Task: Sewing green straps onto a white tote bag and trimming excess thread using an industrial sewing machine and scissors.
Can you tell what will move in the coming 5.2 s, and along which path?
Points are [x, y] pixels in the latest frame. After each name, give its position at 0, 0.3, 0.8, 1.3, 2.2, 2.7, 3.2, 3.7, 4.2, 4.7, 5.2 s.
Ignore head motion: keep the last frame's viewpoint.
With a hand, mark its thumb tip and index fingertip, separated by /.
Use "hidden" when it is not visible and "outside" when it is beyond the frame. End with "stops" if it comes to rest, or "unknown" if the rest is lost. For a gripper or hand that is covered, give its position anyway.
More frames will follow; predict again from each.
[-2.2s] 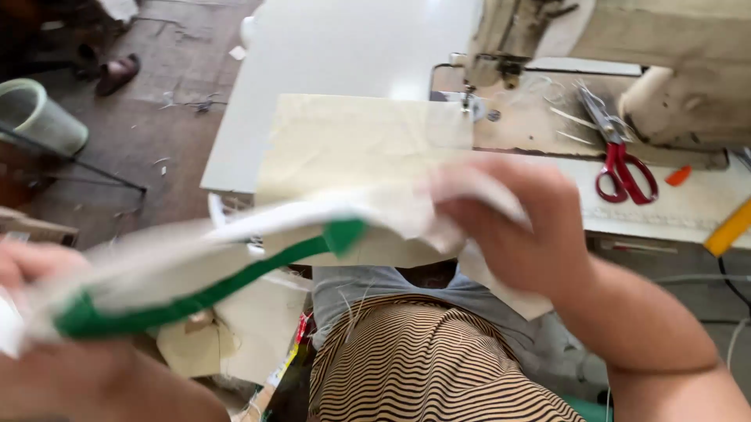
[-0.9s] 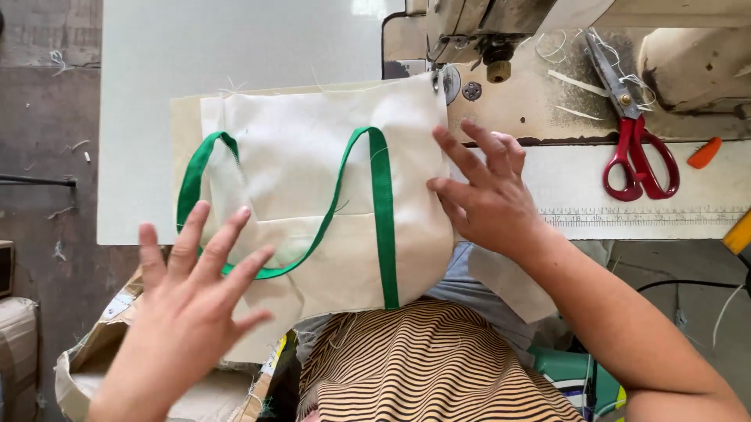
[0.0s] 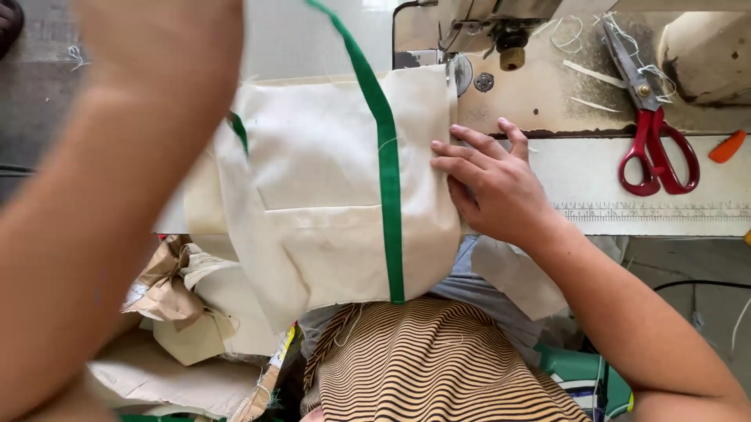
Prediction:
white tote bag panel with green strap: [334, 193] [335, 186] [334, 187] [335, 176] [329, 183] [326, 184] [331, 183] [330, 180] [333, 178] [331, 184] [330, 184]
cream lining fabric sheet: [202, 199] [202, 199] [202, 199] [257, 100] [247, 94] [249, 97] [269, 90] [270, 97] [274, 98] [277, 109] [279, 104]
right hand: [446, 177]/[435, 169] [444, 176]/[435, 168] [442, 172]/[438, 169] [444, 183]/[439, 163] [439, 202]/[428, 169] [442, 196]/[429, 173] [454, 210]/[430, 187] [454, 210]/[437, 171] [448, 209]/[436, 172] [453, 213]/[441, 180] [456, 191]/[435, 138]

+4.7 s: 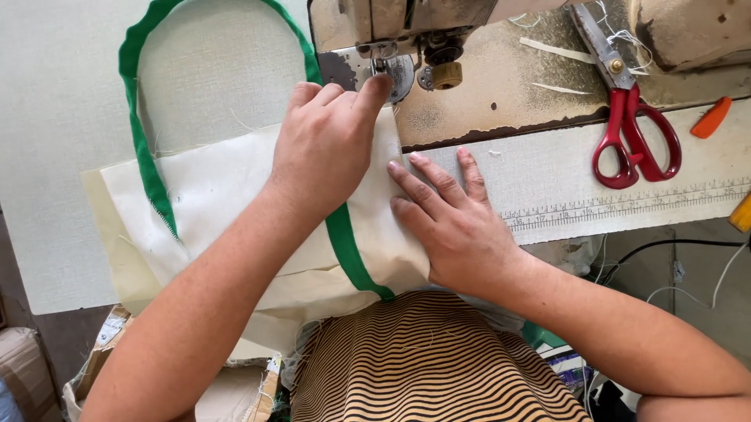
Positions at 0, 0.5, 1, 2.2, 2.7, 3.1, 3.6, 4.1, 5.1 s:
white tote bag panel with green strap: [268, 237] [267, 238] [266, 240] [254, 216] [264, 227] [262, 229] [263, 231] [267, 218] [261, 225]
cream lining fabric sheet: [115, 246] [115, 250] [115, 253] [101, 238] [110, 242] [107, 240] [109, 243] [107, 223] [100, 239]
left hand: [354, 114]/[378, 86] [355, 116]/[377, 94] [355, 116]/[377, 106] [383, 161]/[377, 125] [354, 134]/[354, 120] [346, 121]/[356, 86] [348, 109]/[362, 128] [366, 96]/[361, 108] [388, 156]/[384, 113]
right hand: [416, 241]/[398, 206] [416, 216]/[382, 160] [419, 212]/[395, 176] [422, 231]/[388, 139] [413, 233]/[375, 174] [421, 213]/[378, 194] [410, 243]/[380, 160] [426, 217]/[381, 138] [468, 239]/[432, 151]

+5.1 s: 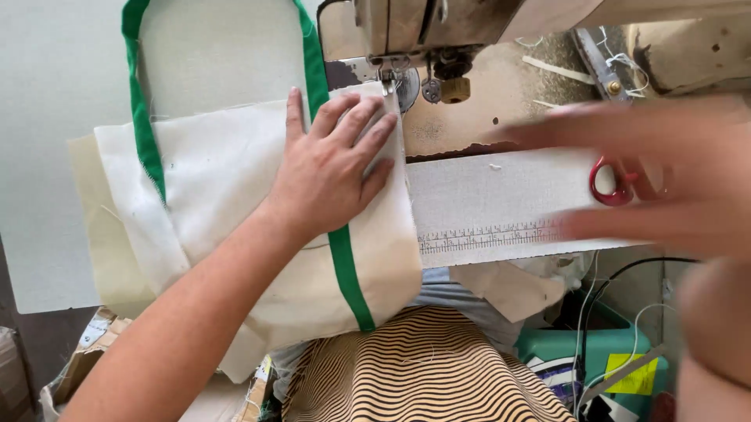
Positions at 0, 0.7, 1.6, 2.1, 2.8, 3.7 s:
white tote bag panel with green strap: [264, 223] [265, 227] [268, 236] [276, 227] [262, 187] [301, 140]
cream lining fabric sheet: [100, 229] [99, 235] [94, 234] [105, 238] [100, 199] [142, 187]
red-handled scissors: [620, 111] [620, 111] [620, 111] [620, 111] [620, 111] [637, 118]
left hand: [395, 159]/[393, 115] [394, 160]/[398, 116] [149, 252]/[126, 248] [398, 258]/[396, 212] [401, 231]/[402, 175] outside
right hand: [474, 243]/[440, 154] outside [399, 304]/[395, 277] [395, 297]/[385, 293] [404, 244]/[413, 205] [631, 155]/[665, 122]

